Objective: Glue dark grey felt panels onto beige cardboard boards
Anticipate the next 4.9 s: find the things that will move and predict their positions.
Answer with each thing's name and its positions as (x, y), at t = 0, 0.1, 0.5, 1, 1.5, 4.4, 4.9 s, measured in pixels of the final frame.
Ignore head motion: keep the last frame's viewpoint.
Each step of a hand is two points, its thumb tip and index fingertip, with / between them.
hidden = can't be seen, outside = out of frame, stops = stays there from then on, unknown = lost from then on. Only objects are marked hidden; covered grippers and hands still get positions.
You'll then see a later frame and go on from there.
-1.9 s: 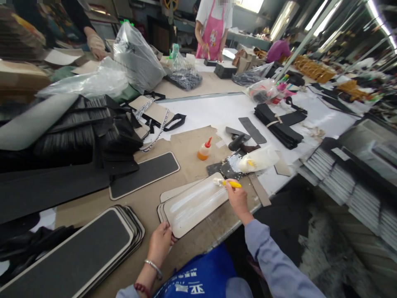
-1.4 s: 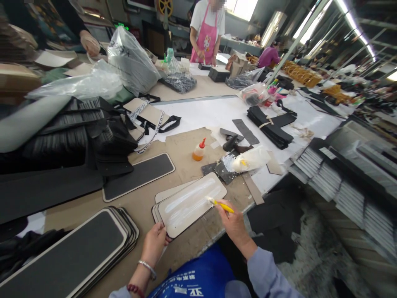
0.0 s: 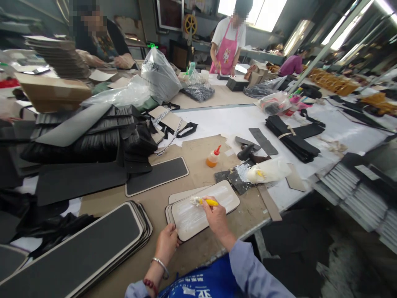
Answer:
yellow-handled glue brush: (205, 202) (222, 196) (241, 200) (230, 194) (233, 211) (106, 178) (162, 191)
dark grey felt panel: (81, 181) (81, 181) (81, 181) (81, 181) (81, 181) (54, 184) (105, 204)
right hand: (204, 201)/(201, 201) (219, 195)/(217, 194) (239, 201)/(236, 197) (230, 196)/(225, 189) (232, 213)/(227, 206) (111, 178)/(106, 178) unknown

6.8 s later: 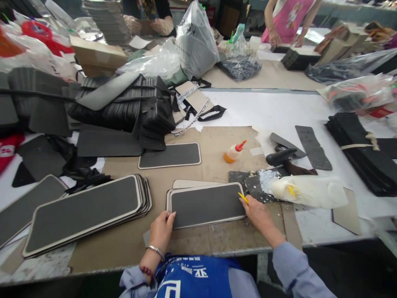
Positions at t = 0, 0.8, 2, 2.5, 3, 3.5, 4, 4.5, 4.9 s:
beige cardboard board: (208, 205) (208, 206) (210, 204) (201, 206) (204, 204) (195, 209) (191, 214) (191, 215) (187, 217)
dark grey felt panel: (208, 205) (208, 206) (210, 205) (201, 207) (204, 204) (194, 209) (191, 214) (190, 215) (187, 217)
beige cardboard board: hidden hidden hidden (192, 254) (192, 254) (192, 254) (192, 254) (192, 254) (186, 235)
left hand: (174, 213)/(172, 222) (175, 213)/(172, 223) (170, 214)/(172, 213) (167, 211)/(167, 211) (167, 215)/(170, 216) (160, 218)/(156, 220) (156, 226)/(151, 228) stops
right hand: (242, 201)/(246, 204) (243, 199)/(245, 201) (248, 202)/(248, 204) (243, 201)/(242, 202) (241, 201)/(241, 203) (237, 204)/(238, 201) (235, 204)/(236, 201) stops

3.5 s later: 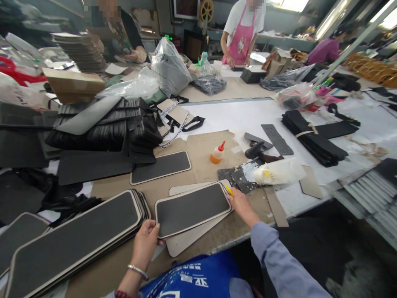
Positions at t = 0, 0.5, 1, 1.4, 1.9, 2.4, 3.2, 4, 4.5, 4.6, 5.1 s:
yellow-handled glue brush: (230, 191) (229, 192) (229, 194) (229, 194) (226, 193) (236, 199) (235, 195) (234, 195) (239, 196) (238, 198) (238, 199)
beige cardboard board: (193, 209) (190, 215) (190, 216) (187, 219) (177, 233) (200, 216) (201, 210) stops
dark grey felt panel: (193, 209) (190, 215) (190, 216) (187, 219) (177, 233) (200, 216) (201, 210) stops
beige cardboard board: (196, 227) (196, 227) (196, 227) (190, 220) (194, 211) (196, 221) stops
left hand: (162, 224)/(159, 227) (160, 232)/(155, 236) (161, 233)/(156, 237) (159, 234)/(153, 238) (146, 254)/(139, 261) (170, 226)/(165, 232) (173, 214)/(167, 224) stops
right hand: (229, 197)/(229, 194) (227, 197)/(228, 195) (227, 197)/(226, 195) (226, 198)/(227, 196) (227, 197)/(226, 196) (233, 202)/(235, 203) (230, 198)/(231, 201) (229, 198)/(231, 200) (232, 198)/(235, 205) (233, 203)/(236, 208) (233, 205)/(234, 209)

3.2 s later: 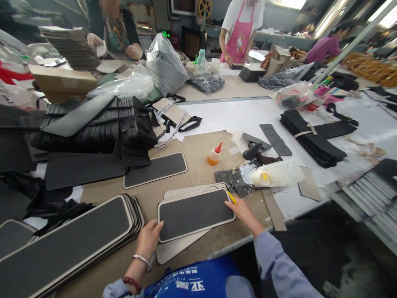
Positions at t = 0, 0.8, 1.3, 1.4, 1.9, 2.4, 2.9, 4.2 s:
yellow-handled glue brush: (232, 198) (231, 198) (236, 199) (235, 202) (234, 203) (234, 203) (235, 203) (165, 201)
beige cardboard board: (197, 214) (197, 212) (196, 213) (195, 214) (195, 214) (198, 211) (195, 213) (118, 231)
dark grey felt panel: (197, 214) (197, 212) (196, 213) (195, 214) (195, 214) (198, 211) (195, 213) (118, 231)
left hand: (166, 221)/(160, 232) (162, 220)/(157, 232) (164, 220)/(159, 233) (164, 221)/(160, 232) (164, 220)/(159, 233) (159, 217)/(160, 228) (165, 218)/(160, 227) (3, 294)/(18, 297)
right hand: (226, 202)/(228, 204) (226, 202)/(227, 204) (229, 202)/(232, 208) (229, 207)/(232, 212) (229, 209)/(231, 213) (229, 209)/(233, 213) (229, 209)/(231, 213) (154, 212)/(164, 214)

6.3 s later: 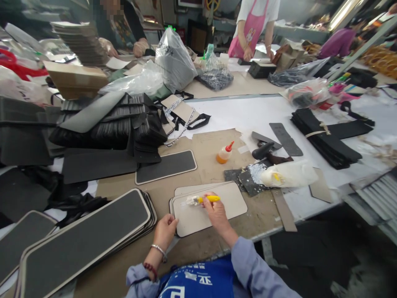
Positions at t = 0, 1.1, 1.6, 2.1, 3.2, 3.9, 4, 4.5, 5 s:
yellow-handled glue brush: (205, 199) (307, 199) (282, 182) (287, 190) (206, 211) (252, 196) (255, 200) (204, 236) (212, 228)
right hand: (205, 197)/(203, 198) (304, 197)/(300, 194) (282, 184)/(278, 181) (289, 190)/(284, 186) (205, 209)/(206, 207) (249, 195)/(248, 194) (252, 200)/(251, 198) (202, 238)/(197, 231) (209, 229)/(207, 224)

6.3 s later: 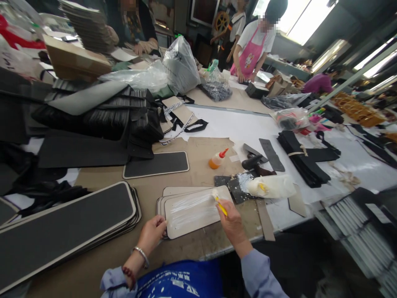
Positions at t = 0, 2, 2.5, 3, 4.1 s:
yellow-handled glue brush: (221, 206) (111, 159) (121, 168) (139, 187) (236, 225)
beige cardboard board: (198, 211) hidden hidden (190, 199) (190, 199)
dark grey felt panel: (83, 151) (87, 150) (78, 157) (59, 172) (191, 225)
right hand: (218, 207)/(215, 201) (119, 162)/(114, 160) unknown

